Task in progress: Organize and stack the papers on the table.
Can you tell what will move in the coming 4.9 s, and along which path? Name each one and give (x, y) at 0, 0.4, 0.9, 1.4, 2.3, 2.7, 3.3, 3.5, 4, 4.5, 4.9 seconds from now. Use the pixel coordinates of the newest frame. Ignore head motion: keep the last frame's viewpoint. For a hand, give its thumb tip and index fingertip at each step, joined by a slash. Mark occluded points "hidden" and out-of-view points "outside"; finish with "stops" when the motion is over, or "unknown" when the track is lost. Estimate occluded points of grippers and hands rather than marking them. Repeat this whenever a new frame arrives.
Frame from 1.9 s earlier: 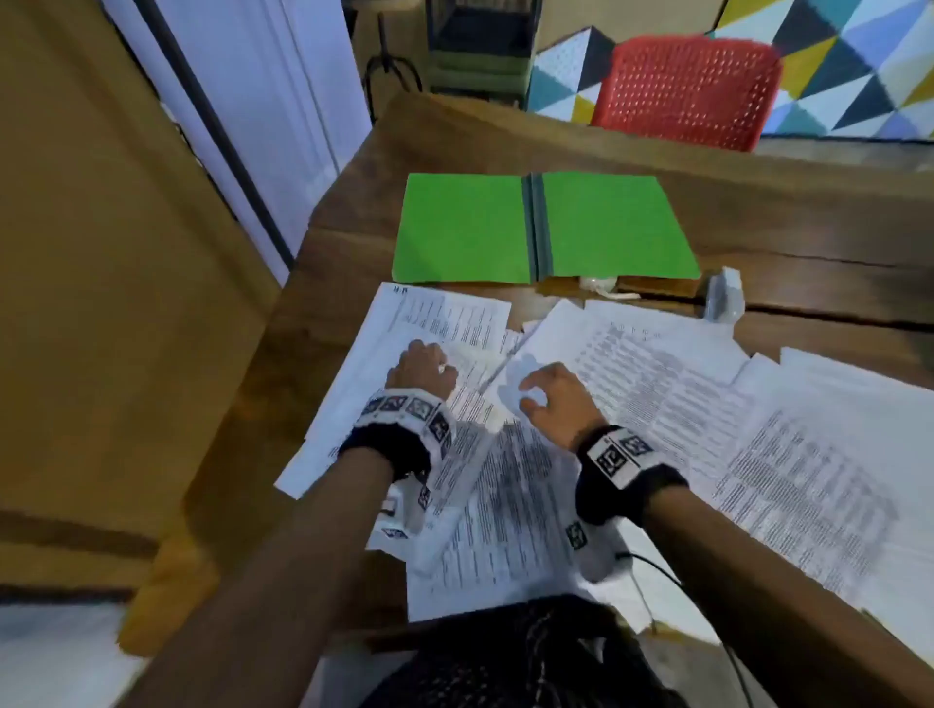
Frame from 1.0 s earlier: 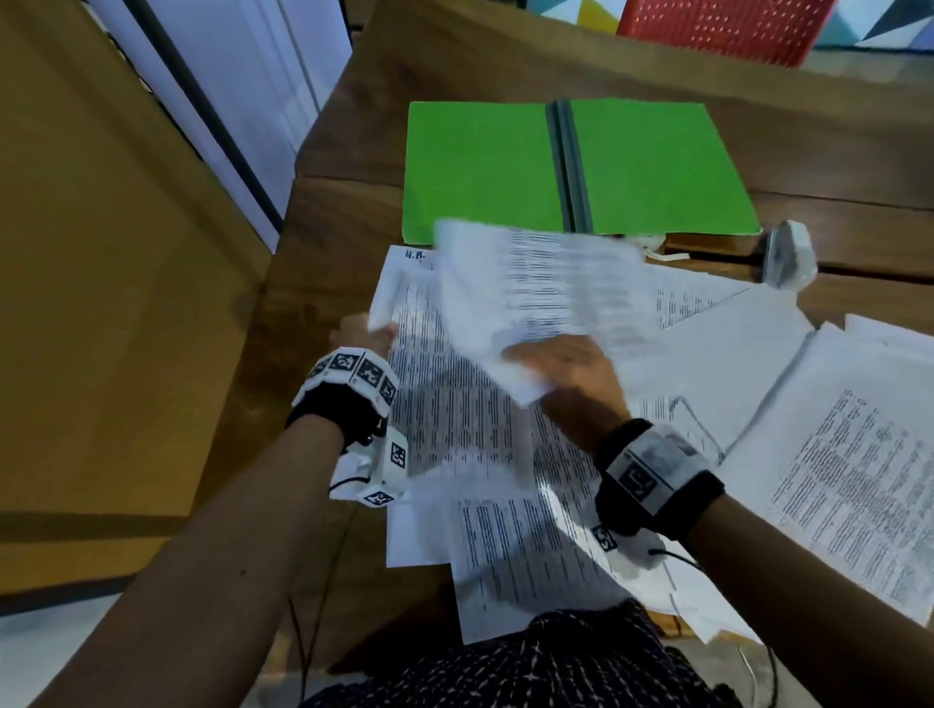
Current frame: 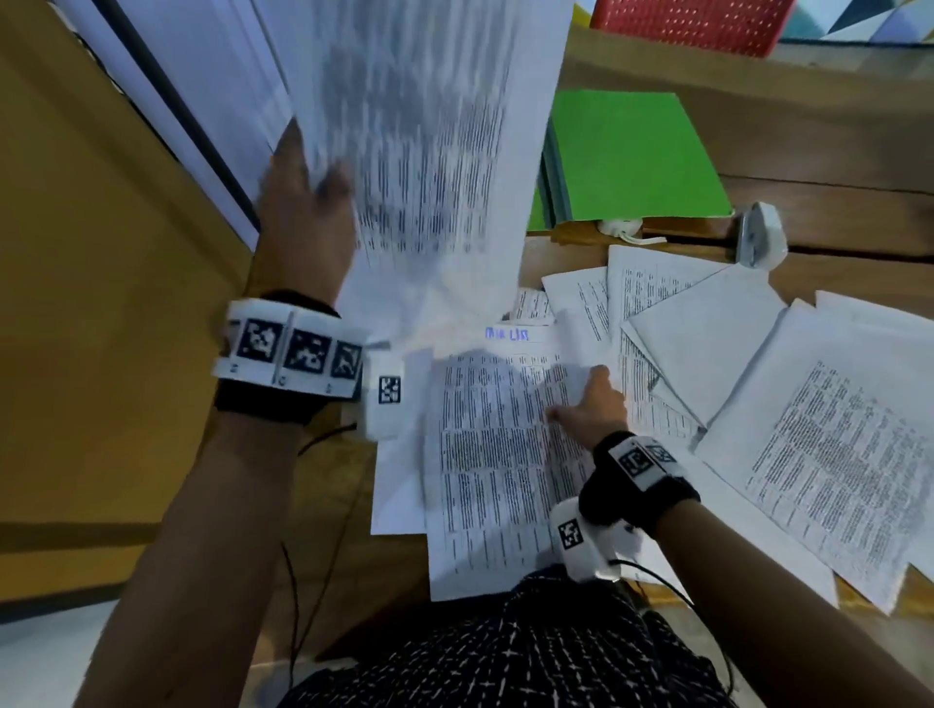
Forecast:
stack of printed papers: (430, 153) (514, 358) (556, 400) (601, 391) (604, 423) (616, 419) (592, 367) (573, 272) (578, 177) (498, 287) (510, 215)
left hand: (339, 149)/(322, 139) (425, 346)/(424, 344) (448, 388)/(389, 377) (479, 378)/(455, 376) (597, 382)/(581, 419) (548, 375)/(509, 361) (532, 345)/(508, 342) (506, 252)/(464, 236) (463, 195)/(399, 136) (369, 161)/(384, 175) (404, 117)/(378, 119)
right hand: (547, 410)/(583, 382) (626, 352)/(593, 374) (614, 394)/(630, 391) (660, 424)/(661, 414) (676, 398)/(682, 391) (684, 397)/(682, 417) (623, 388)/(642, 378) (615, 368)/(646, 386) (648, 261)/(719, 186) (643, 244)/(650, 155) (641, 250)/(697, 170)

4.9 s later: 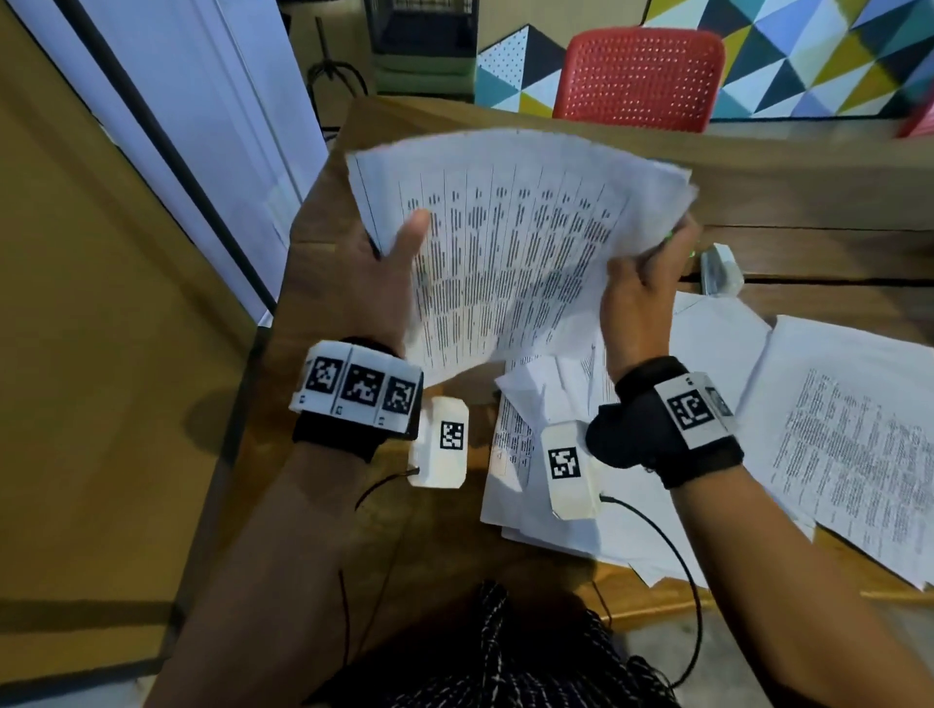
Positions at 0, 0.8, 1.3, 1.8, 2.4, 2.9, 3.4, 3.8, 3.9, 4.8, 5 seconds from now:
stack of printed papers: (511, 248) (388, 344) (398, 384) (390, 386) stops
stack of printed papers: (854, 438) (854, 438) (854, 438) (854, 438) (731, 423) (676, 399) (647, 409) (623, 378) (621, 387) (619, 405) (615, 412)
left hand: (429, 181)/(402, 187) (330, 330)/(321, 327) (356, 377)/(318, 368) (577, 390)/(572, 389) (605, 377)/(581, 381) (609, 224)/(571, 207) (632, 444)/(638, 435) (632, 345)/(593, 362) (613, 373)/(590, 372) (584, 383)/(557, 373) (579, 389)/(546, 364)
right hand: (616, 274)/(650, 211) (470, 382)/(492, 329) (492, 397)/(493, 372) (691, 436)/(738, 392) (706, 418)/(696, 439) (743, 424)/(786, 390) (770, 354)/(733, 396) (726, 390)/(739, 394) (723, 385)/(723, 388) (789, 346)/(780, 328) (894, 247)/(883, 238)

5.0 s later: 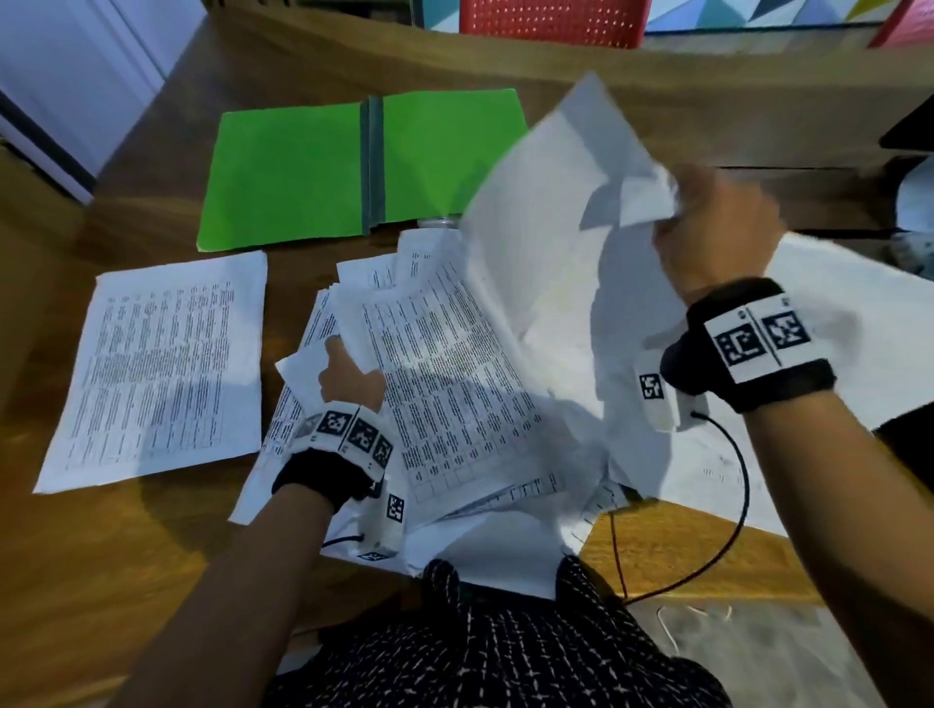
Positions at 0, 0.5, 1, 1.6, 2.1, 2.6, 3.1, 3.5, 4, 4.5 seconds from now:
stack of printed papers: (445, 387) (485, 360) (503, 386) (495, 409) (499, 359) (512, 428) (515, 431) (503, 385) (458, 389) (499, 279)
left hand: (373, 368)/(344, 339) (308, 319)/(335, 334) (408, 405)/(404, 402) (366, 352)/(362, 368) (406, 369)/(386, 355) (387, 430)/(359, 418) (386, 406)/(348, 385) (380, 386)/(377, 386) (394, 353)/(382, 390) (387, 300)/(394, 281)
right hand: (677, 201)/(675, 189) (472, 424)/(441, 400) (440, 457)/(442, 425) (533, 365)/(538, 330) (556, 305)/(566, 276) (553, 355)/(561, 358) (575, 369)/(562, 339) (496, 374)/(475, 367) (493, 352)/(524, 309) (554, 316)/(575, 308)

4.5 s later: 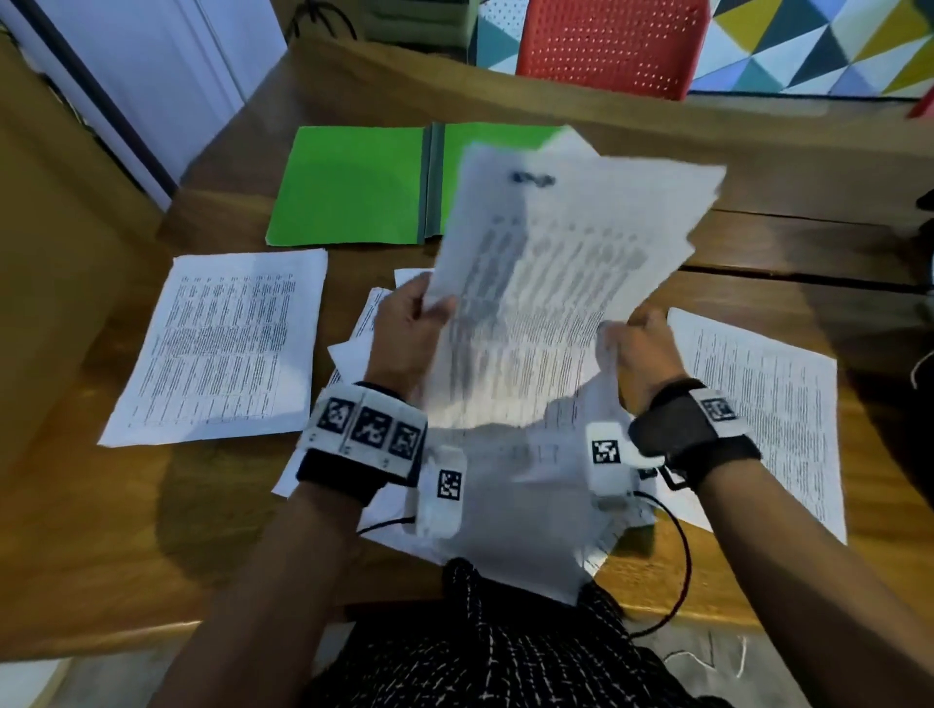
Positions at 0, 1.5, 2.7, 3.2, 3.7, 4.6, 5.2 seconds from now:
stack of printed papers: (547, 292) (508, 271) (221, 335) (217, 342) stops
stack of printed papers: (525, 272) (525, 272) (525, 272) (503, 335) (518, 376) (342, 202) (473, 227)
left hand: (450, 296)/(456, 282) (448, 278)/(423, 250) (185, 335)/(160, 326) (352, 346)/(353, 345) (424, 402)/(381, 360) (236, 120)/(232, 112) (377, 183)/(380, 220)
right hand: (598, 330)/(619, 325) (582, 296)/(596, 230) (310, 373)/(324, 358) (485, 382)/(495, 372) (537, 432)/(512, 389) (410, 361)/(458, 257) (556, 284)/(554, 266)

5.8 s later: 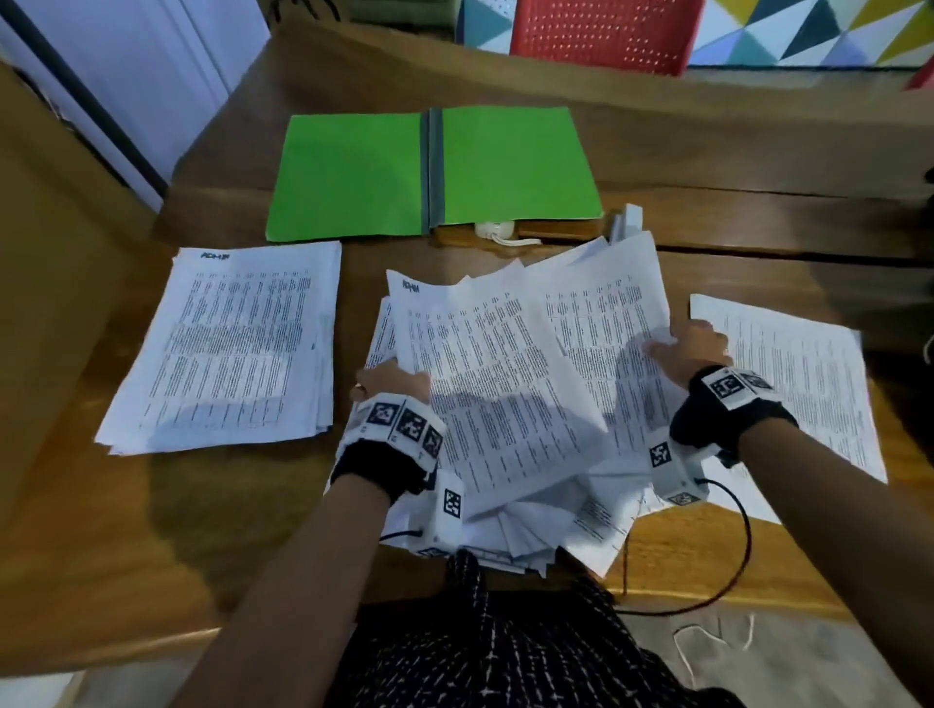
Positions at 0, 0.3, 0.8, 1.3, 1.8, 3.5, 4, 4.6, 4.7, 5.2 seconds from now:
stack of printed papers: (511, 372) (535, 380) (601, 345) (517, 393) (531, 217) (506, 200) (497, 235) (376, 205) (323, 221) (231, 339)
left hand: (425, 372)/(420, 386) (454, 379)/(437, 366) (431, 369)/(375, 389) (419, 315)/(421, 331) (477, 210)/(450, 207) (393, 231)/(419, 225) (422, 233)/(407, 223) (325, 214)/(325, 221) (271, 207)/(255, 213) (155, 313)/(151, 321)
right hand: (643, 341)/(669, 336) (618, 328)/(631, 324) (656, 336)/(665, 330) (576, 373)/(577, 348) (596, 261)/(609, 234) (583, 192)/(589, 199) (550, 261)/(573, 236) (466, 256)/(474, 243) (429, 279)/(435, 278) (333, 377)/(341, 361)

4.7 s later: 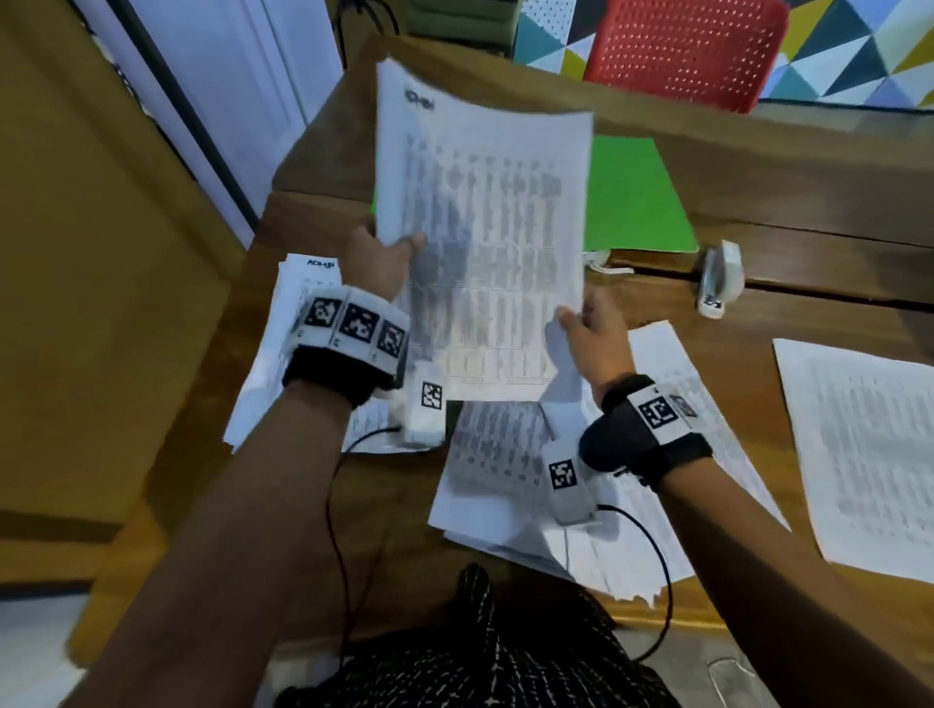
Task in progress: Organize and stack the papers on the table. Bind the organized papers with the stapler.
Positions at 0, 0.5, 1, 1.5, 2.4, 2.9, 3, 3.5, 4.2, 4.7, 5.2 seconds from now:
stack of printed papers: (485, 248) (354, 350) (347, 352) (354, 359) (354, 359) (354, 359) (354, 359) (354, 359) (354, 359) hidden hidden
stack of printed papers: (598, 474) (598, 474) (570, 442) (613, 450) (730, 409) (842, 223) (886, 214) (823, 311) (491, 260) (344, 345) (475, 377)
left hand: (422, 229)/(397, 231) (276, 318)/(265, 324) (373, 318)/(357, 305) (511, 415)/(492, 401) (584, 289)/(570, 282) (577, 267)/(579, 262) (598, 246)/(586, 233) (615, 279)/(601, 271) (402, 239)/(377, 246) (270, 323)/(263, 319) (414, 361)/(397, 362)
right hand: (560, 307)/(560, 305) (441, 392)/(444, 376) (543, 359)/(552, 340) (658, 455)/(695, 440) (713, 348)/(688, 329) (793, 281)/(818, 271) (803, 278)/(810, 271) (795, 296)/(828, 276) (540, 329)/(535, 342) (428, 386)/(438, 379) (544, 418)/(569, 386)

